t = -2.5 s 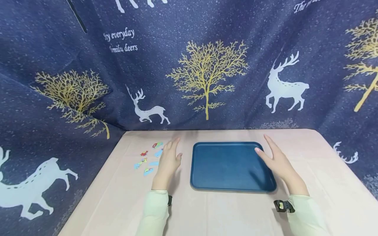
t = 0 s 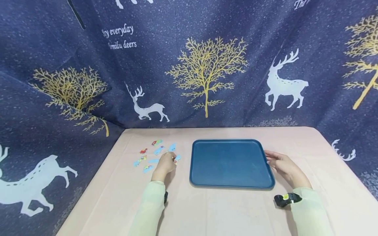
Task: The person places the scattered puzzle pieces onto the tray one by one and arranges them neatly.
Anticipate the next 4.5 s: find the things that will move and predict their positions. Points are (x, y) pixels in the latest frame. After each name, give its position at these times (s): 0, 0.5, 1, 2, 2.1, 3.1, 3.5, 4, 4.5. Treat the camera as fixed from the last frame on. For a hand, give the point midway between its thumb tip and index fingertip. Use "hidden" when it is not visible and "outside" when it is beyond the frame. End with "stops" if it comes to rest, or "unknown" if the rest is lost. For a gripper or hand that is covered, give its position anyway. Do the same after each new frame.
light blue puzzle piece with red and white picture: (177, 159) (177, 159) (183, 159) (213, 147) (219, 147) (248, 147) (254, 150) (253, 152) (253, 153)
left hand: (174, 162) (176, 161) (182, 157) (213, 148) (219, 147) (249, 147) (254, 150) (255, 152) (253, 154)

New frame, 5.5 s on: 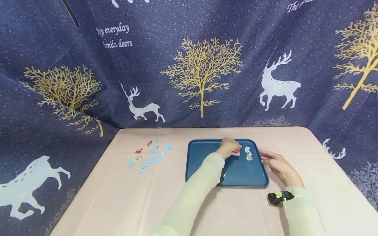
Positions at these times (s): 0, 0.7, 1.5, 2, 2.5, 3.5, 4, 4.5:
wide light blue puzzle piece: (168, 147) (168, 147) (168, 147) (168, 147) (168, 147) (169, 147) (170, 146) (177, 142)
left hand: (242, 147) (221, 136) (179, 136) (166, 141) (165, 144) (168, 148) (169, 146) (175, 141)

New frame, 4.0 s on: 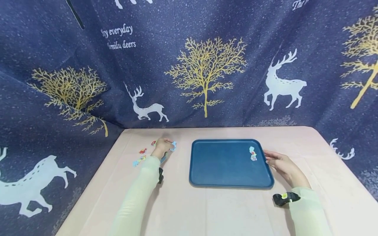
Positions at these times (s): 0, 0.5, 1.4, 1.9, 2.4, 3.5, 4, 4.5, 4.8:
wide light blue puzzle piece: (174, 146) (181, 142) (214, 138) (229, 143) (237, 148) (246, 154) stops
left hand: (173, 146) (178, 141) (211, 137) (227, 141) (236, 147) (245, 153) (245, 154) (243, 153) (240, 149)

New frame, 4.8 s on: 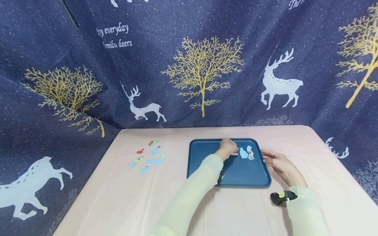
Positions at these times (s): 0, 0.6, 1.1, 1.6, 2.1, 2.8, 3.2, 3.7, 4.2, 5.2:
light blue puzzle piece with pink tip: hidden hidden hidden hidden (156, 151) (156, 151) (157, 150) (156, 150) (156, 150) (168, 142)
left hand: (238, 149) (225, 139) (197, 135) (164, 136) (152, 143) (153, 151) (153, 152) (154, 152) (154, 148) (166, 142)

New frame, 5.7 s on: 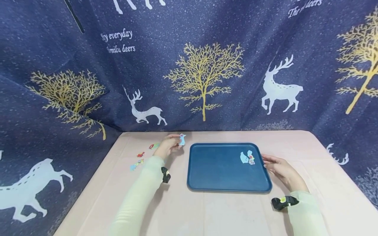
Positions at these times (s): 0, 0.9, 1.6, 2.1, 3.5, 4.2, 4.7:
light blue puzzle piece with pink tip: (182, 140) (213, 139) (227, 146) (232, 150) (237, 157) stops
left hand: (180, 139) (211, 138) (225, 143) (231, 148) (235, 156) (234, 156) (224, 149)

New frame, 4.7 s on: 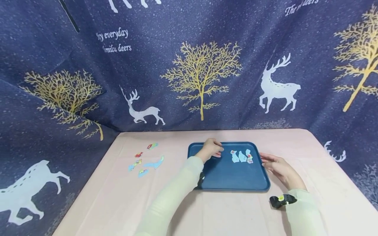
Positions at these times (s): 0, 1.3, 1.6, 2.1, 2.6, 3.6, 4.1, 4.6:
left hand: (223, 148) (151, 139) (146, 141) (148, 146) (150, 148) (149, 148) (151, 145) (155, 142)

